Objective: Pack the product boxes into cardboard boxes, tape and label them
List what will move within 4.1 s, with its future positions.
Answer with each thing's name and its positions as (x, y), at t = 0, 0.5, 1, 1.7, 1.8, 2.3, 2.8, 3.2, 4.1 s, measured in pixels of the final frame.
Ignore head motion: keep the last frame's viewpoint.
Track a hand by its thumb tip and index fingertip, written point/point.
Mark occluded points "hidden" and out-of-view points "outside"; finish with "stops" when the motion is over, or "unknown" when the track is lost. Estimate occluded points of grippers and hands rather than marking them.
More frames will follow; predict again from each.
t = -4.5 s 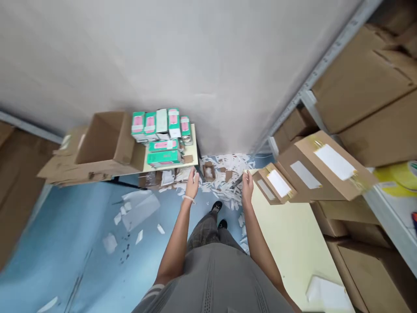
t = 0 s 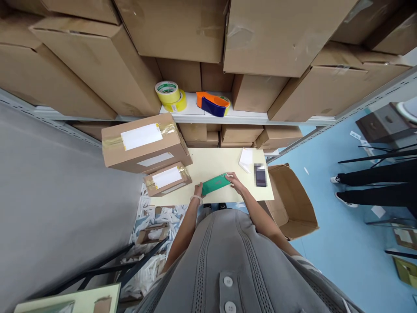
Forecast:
left hand: (202, 182)/(202, 184) (211, 175)/(209, 172) (216, 181)/(212, 171) (217, 178)/(214, 171) (212, 175)/(211, 170) (206, 178)/(212, 175) (213, 181)/(218, 174) (214, 182)/(212, 167) (218, 182)/(212, 167)
right hand: (226, 177)/(226, 175) (218, 182)/(221, 165) (217, 188)/(218, 171) (217, 189)/(218, 174) (215, 190)/(218, 172) (217, 183)/(215, 183) (221, 181)/(219, 179) (217, 181)/(218, 171) (223, 180)/(213, 172)

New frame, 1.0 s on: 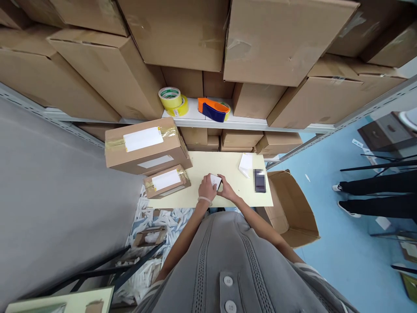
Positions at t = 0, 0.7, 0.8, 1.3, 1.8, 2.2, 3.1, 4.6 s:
green product box: (216, 183) (218, 183) (215, 184) (212, 184) (216, 183) (216, 182) (212, 183) (209, 189)
mint green bottle: hidden hidden hidden hidden hidden (215, 181) (213, 182) (239, 151)
left hand: (214, 185)/(211, 175) (215, 182)/(213, 175) (210, 179)/(210, 174) (204, 182)/(210, 179) (212, 185)/(217, 178) (213, 186)/(211, 172) (217, 187)/(211, 171) (200, 174)/(199, 156)
right hand: (215, 193)/(217, 175) (215, 193)/(217, 178) (213, 194)/(217, 176) (215, 187)/(213, 188) (219, 186)/(217, 183) (215, 186)/(216, 175) (221, 184)/(212, 176) (267, 142)/(261, 142)

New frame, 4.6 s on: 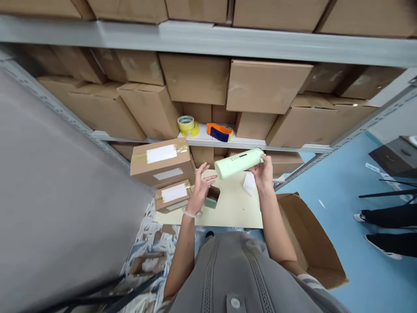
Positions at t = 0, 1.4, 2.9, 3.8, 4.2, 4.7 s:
mint green bottle: (239, 163) (246, 145) (229, 148) (227, 153) (222, 158) (231, 158)
left hand: (206, 179)/(206, 165) (221, 162)/(216, 150) unknown
right hand: (262, 155)/(258, 156) (259, 155)/(238, 151) (239, 163)/(224, 167) (243, 150)/(243, 148) (233, 156)/(227, 160) (236, 161)/(232, 165)

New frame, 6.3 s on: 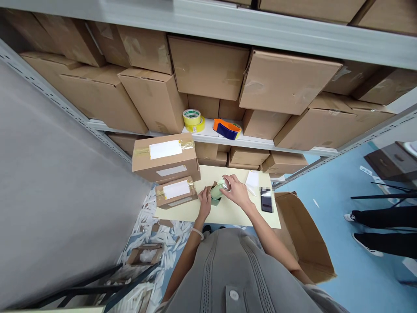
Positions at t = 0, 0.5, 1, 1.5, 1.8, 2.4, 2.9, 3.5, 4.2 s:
left hand: (209, 194)/(207, 188) (208, 193)/(206, 188) (208, 194)/(207, 189) (208, 195)/(208, 190) (208, 194)/(208, 191) (209, 198)/(208, 194) (209, 194)/(205, 191) (221, 196)/(218, 187) (223, 198)/(224, 189)
right hand: (223, 189)/(223, 178) (214, 198)/(215, 189) (213, 195)/(213, 191) (214, 193)/(214, 192) (213, 192)/(213, 193) (210, 198)/(210, 192) (217, 192)/(218, 182) (219, 202)/(224, 185) (223, 200)/(222, 189)

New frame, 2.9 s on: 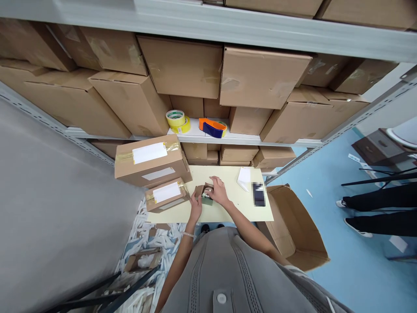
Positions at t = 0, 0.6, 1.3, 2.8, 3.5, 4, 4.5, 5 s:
green product box: (207, 195) (211, 194) (210, 194) (204, 174) stops
left hand: (200, 194)/(196, 191) (211, 195)/(209, 186) (214, 197)/(214, 188) (207, 185)/(207, 174) outside outside unknown
right hand: (207, 191)/(208, 182) (211, 201)/(215, 184) (215, 199)/(213, 188) (208, 184)/(214, 174) (184, 225)/(179, 209) outside outside unknown

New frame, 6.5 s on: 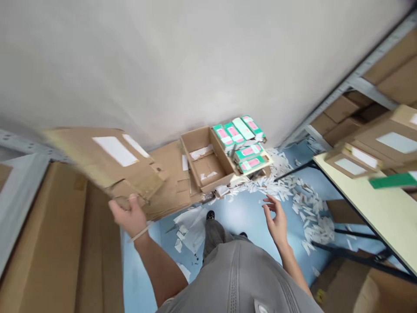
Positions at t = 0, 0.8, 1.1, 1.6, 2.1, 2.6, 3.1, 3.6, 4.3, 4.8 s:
foldable cardboard carton with white labels: (111, 163) (403, 200) outside outside outside outside outside outside outside outside
left hand: (138, 196)/(130, 198) (383, 210)/(378, 208) outside outside outside outside outside outside outside (416, 199)/(415, 190)
right hand: (266, 206)/(266, 196) outside/(409, 234) outside outside outside outside outside outside outside outside

